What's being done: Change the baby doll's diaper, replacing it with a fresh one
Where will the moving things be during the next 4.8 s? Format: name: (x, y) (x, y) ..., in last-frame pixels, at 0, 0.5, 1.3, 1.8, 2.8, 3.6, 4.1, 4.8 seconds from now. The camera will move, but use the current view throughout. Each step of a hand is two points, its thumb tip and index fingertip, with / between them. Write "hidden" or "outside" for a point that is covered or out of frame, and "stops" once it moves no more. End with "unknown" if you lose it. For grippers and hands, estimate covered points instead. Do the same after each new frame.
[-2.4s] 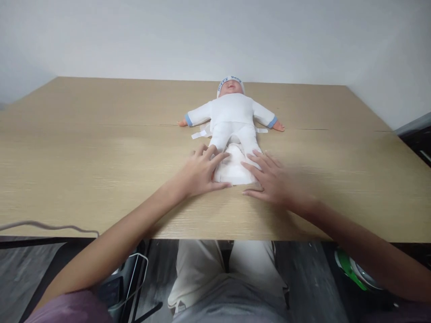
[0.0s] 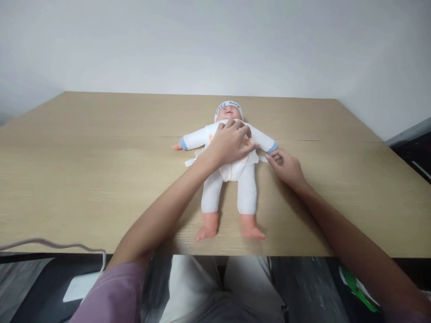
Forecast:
left hand: (258, 144)/(250, 139) (252, 147)/(251, 142) (257, 158)/(252, 144) (255, 158)/(252, 142) (204, 150)/(206, 142) (194, 153)/(190, 158) (223, 137)/(216, 146) (219, 134)/(214, 138)
right hand: (267, 156)/(269, 159) (266, 158)/(271, 158) (262, 160)/(270, 163) (263, 142)/(268, 149) (249, 157)/(239, 142) (209, 149)/(214, 144) (217, 149)/(210, 133) (223, 139)/(213, 130)

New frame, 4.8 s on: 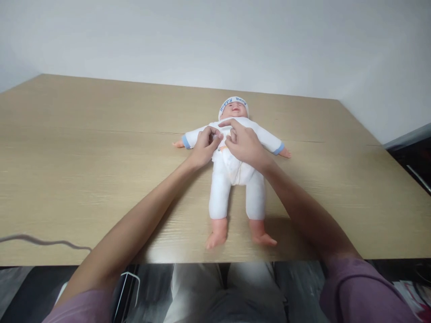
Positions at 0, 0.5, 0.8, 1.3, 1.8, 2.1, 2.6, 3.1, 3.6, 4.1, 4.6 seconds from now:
left hand: (226, 134)/(219, 138) (234, 186)/(234, 187) (237, 186)/(225, 183) (234, 178)/(222, 181) (232, 177)/(224, 182) (231, 176)/(228, 175) (230, 176)/(227, 178) (231, 175)/(228, 177) (231, 173)/(218, 165) (233, 173)/(225, 171) (234, 169)/(227, 169)
right hand: (229, 140)/(219, 129) (236, 200)/(236, 203) (245, 181)/(248, 182) (243, 182)/(243, 175) (247, 182)/(244, 178) (247, 184)/(243, 178) (245, 187)/(240, 176) (242, 186)/(241, 175) (245, 182)/(246, 177) (243, 184)/(242, 177) (244, 182)/(246, 178)

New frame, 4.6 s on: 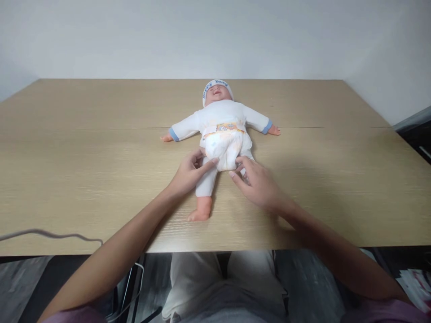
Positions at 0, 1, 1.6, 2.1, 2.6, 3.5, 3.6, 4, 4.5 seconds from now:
baby doll in white outfit: (224, 136) (224, 136) (224, 136) (224, 136) (223, 138) (224, 138) (226, 140) (237, 193) outside
white diaper with orange waistband: (226, 147) (224, 148) (222, 148) (223, 149) (223, 149) (226, 149) (229, 152) (245, 220) outside
left hand: (220, 159)/(214, 160) (211, 152)/(212, 156) (210, 152)/(206, 157) (197, 158)/(198, 154) (199, 130)/(195, 116) (201, 131)/(195, 121) (200, 134)/(194, 124) (203, 181)/(192, 172) outside
right hand: (232, 173)/(234, 169) (231, 165)/(237, 169) (236, 165)/(240, 165) (250, 173)/(247, 163) (249, 128)/(253, 115) (249, 126)/(251, 121) (249, 128)/(252, 122) (256, 166)/(256, 156) (271, 303)/(253, 290)

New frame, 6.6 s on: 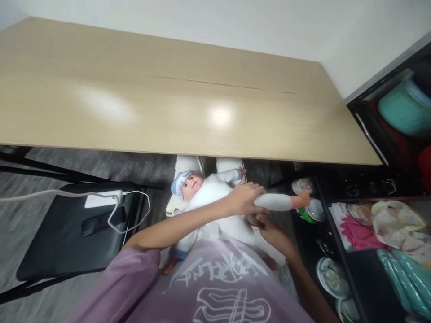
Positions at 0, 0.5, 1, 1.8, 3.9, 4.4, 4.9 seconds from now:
baby doll in white outfit: (226, 205) (216, 211) (218, 219) (216, 220) (228, 227) (237, 180) (229, 176)
white diaper with orange waistband: (269, 244) (248, 203) (232, 172) (235, 177) hidden hidden hidden
left hand: (267, 214)/(263, 197) (263, 223)/(260, 203) (260, 255)/(257, 229) (260, 253)/(253, 229) unknown

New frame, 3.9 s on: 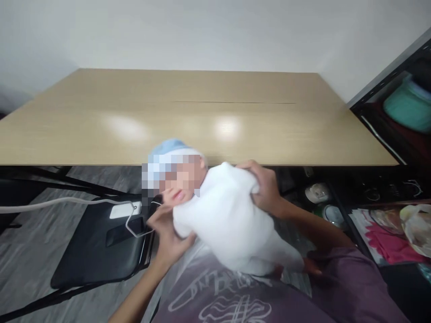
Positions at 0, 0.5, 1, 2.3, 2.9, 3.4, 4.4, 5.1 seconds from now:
baby doll in white outfit: (239, 229) (245, 186) (238, 182) (226, 112) (227, 102) stops
right hand: (242, 188)/(235, 173) (270, 158)/(271, 150) (276, 167)/(274, 149) (248, 105)/(256, 106) (250, 100)/(255, 97) (252, 106)/(256, 97) (261, 104)/(262, 102) (262, 103)/(263, 102)

